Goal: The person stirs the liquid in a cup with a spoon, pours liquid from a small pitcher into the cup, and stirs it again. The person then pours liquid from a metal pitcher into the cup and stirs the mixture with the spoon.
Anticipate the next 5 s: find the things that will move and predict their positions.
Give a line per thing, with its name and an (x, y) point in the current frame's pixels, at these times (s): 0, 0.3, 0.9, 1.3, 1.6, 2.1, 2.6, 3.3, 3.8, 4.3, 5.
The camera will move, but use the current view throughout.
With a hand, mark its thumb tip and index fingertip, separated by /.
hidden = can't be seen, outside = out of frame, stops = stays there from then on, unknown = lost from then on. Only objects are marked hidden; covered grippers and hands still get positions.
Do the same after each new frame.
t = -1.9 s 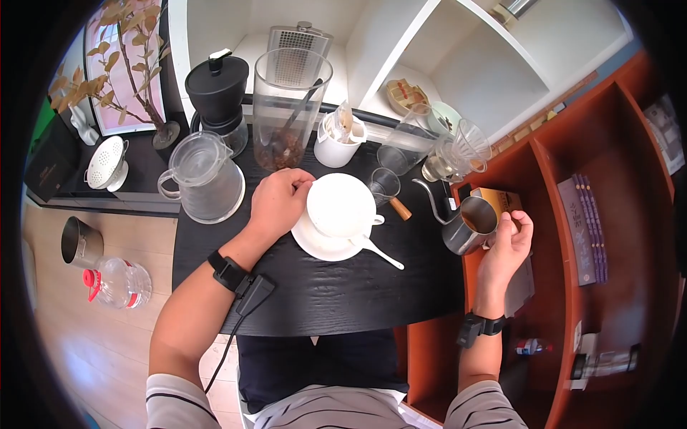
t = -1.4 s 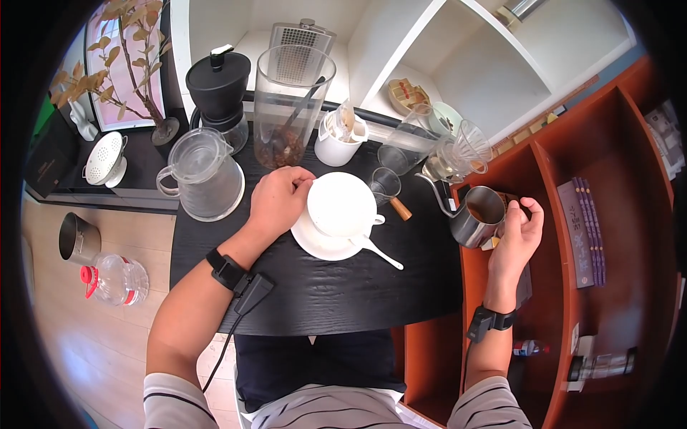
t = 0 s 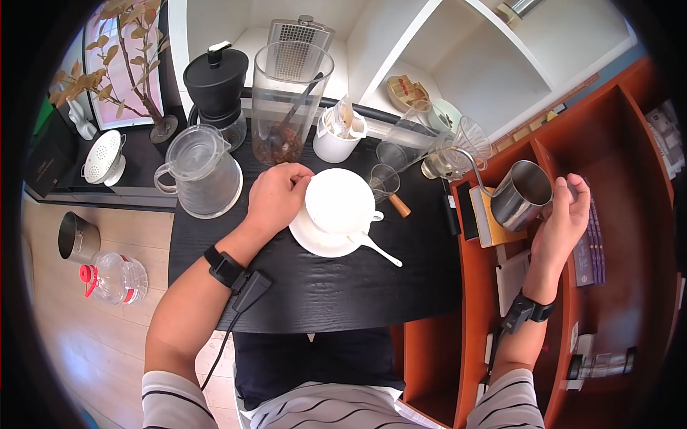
steel gooseneck pitcher: (521, 195) (526, 192) (528, 190) (512, 199) (492, 206) (481, 196) (485, 209) (462, 201) (472, 201) (464, 211) (464, 196)
right hand: (561, 176)/(566, 173) (567, 174)/(572, 170) (568, 170)/(573, 166) (551, 178)/(557, 174) (529, 184)/(536, 178) (516, 174)/(523, 169) (521, 187)/(527, 182) (495, 178)/(504, 174) (505, 180)/(514, 176) (496, 188)/(506, 183) (496, 173)/(505, 170)

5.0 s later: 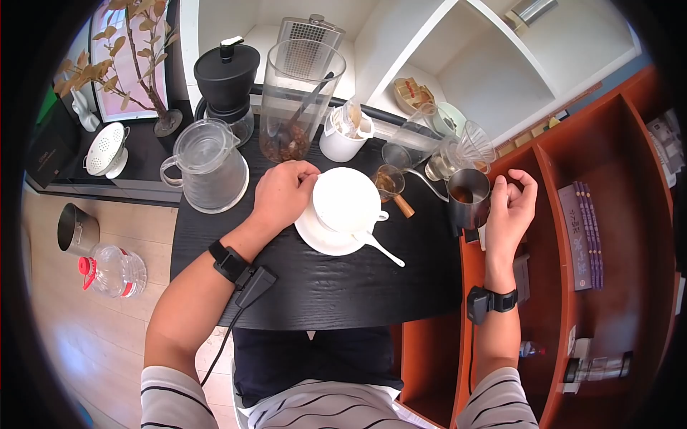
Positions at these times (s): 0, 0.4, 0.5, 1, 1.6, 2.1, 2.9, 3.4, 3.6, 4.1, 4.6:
steel gooseneck pitcher: (468, 198) (462, 211) (460, 210) (463, 197) (452, 204) (463, 204) (438, 223) (435, 221) (435, 221) (435, 209) (436, 195)
right hand: (500, 177)/(508, 174) (493, 188)/(502, 183) (490, 187)/(499, 182) (494, 176)/(503, 171) (483, 181)/(493, 175) (496, 182)/(505, 179) (472, 227)/(471, 227) (457, 232)/(461, 227) (457, 233)/(463, 225) (455, 220)/(461, 209) (458, 206)/(463, 197)

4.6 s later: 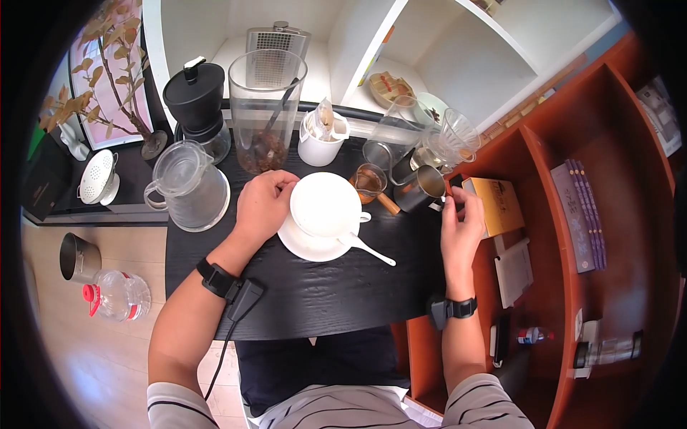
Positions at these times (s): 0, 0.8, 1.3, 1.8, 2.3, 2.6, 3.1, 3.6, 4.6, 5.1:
small glass pitcher with wooden handle: (368, 182) (364, 178) (374, 153) (348, 156) (338, 169) (331, 177) (329, 179) (327, 180) (346, 174) (340, 177)
right hand: (444, 198)/(449, 189) (387, 199)/(378, 202) (401, 172)/(388, 178) (380, 173)/(368, 176) (373, 188)/(364, 183) (366, 194)/(359, 187) (363, 196)/(359, 185) (362, 198)/(359, 184) (381, 190)/(373, 179) unknown

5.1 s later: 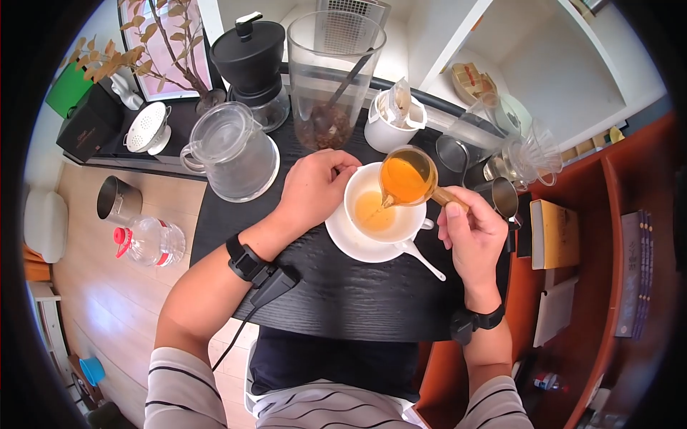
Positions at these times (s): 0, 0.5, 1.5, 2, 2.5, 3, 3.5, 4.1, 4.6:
small glass pitcher with wooden handle: (408, 174) (402, 178) (408, 149) (420, 142) (444, 158) (459, 186) (429, 174) (443, 145) (451, 194)

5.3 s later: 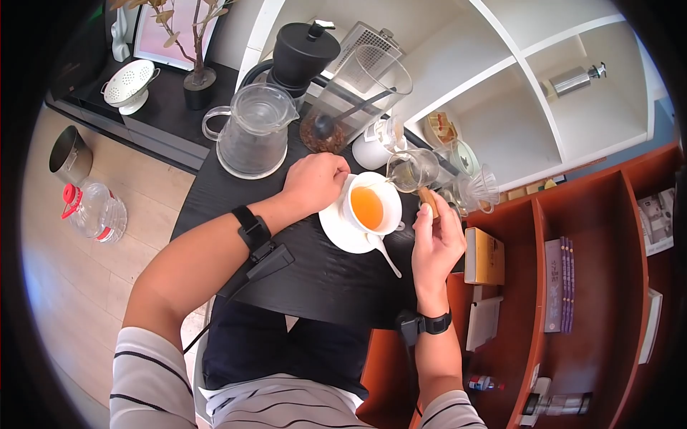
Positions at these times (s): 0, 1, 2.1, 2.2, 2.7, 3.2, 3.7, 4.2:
small glass pitcher with wooden handle: (412, 171) (411, 193) (407, 195) stops
left hand: (343, 174)/(342, 174) (343, 174)/(343, 174) (343, 175)/(343, 173) (343, 175)/(343, 173) (343, 179)/(342, 173) (345, 183)/(347, 177) stops
right hand: (422, 208)/(432, 192) (422, 233)/(434, 214) (421, 219)/(408, 224) (418, 219)/(409, 224) (459, 215)/(456, 217) (448, 231)/(447, 232) (427, 245)/(437, 242) (431, 239)/(435, 240)

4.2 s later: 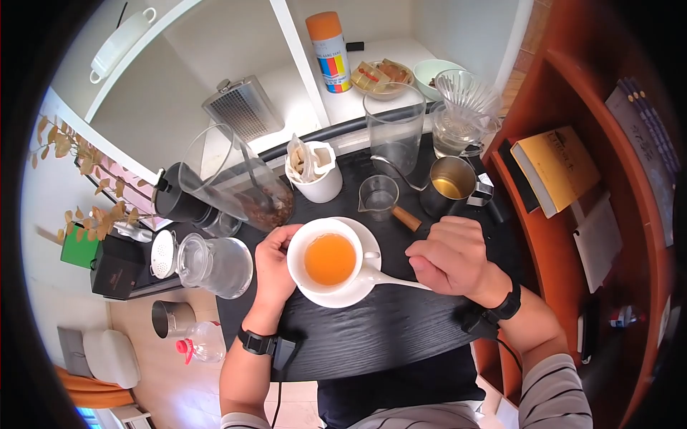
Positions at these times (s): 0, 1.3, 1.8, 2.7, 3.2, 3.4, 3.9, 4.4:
steel gooseneck pitcher: (448, 187) (448, 187) (448, 187) (448, 187) (442, 193) (443, 195) (440, 217) (453, 232)
left hand: (311, 243)/(308, 229) (308, 240)/(308, 229) (302, 235)/(306, 229) (303, 233)/(306, 229) (302, 234)/(306, 230) stops
right hand: (406, 255)/(414, 252) (448, 220)/(451, 223) (503, 201)/(508, 190) (481, 204)/(486, 185) (479, 204)/(478, 195) (479, 207)/(480, 200) (474, 227)/(477, 225) (500, 228)/(505, 255)

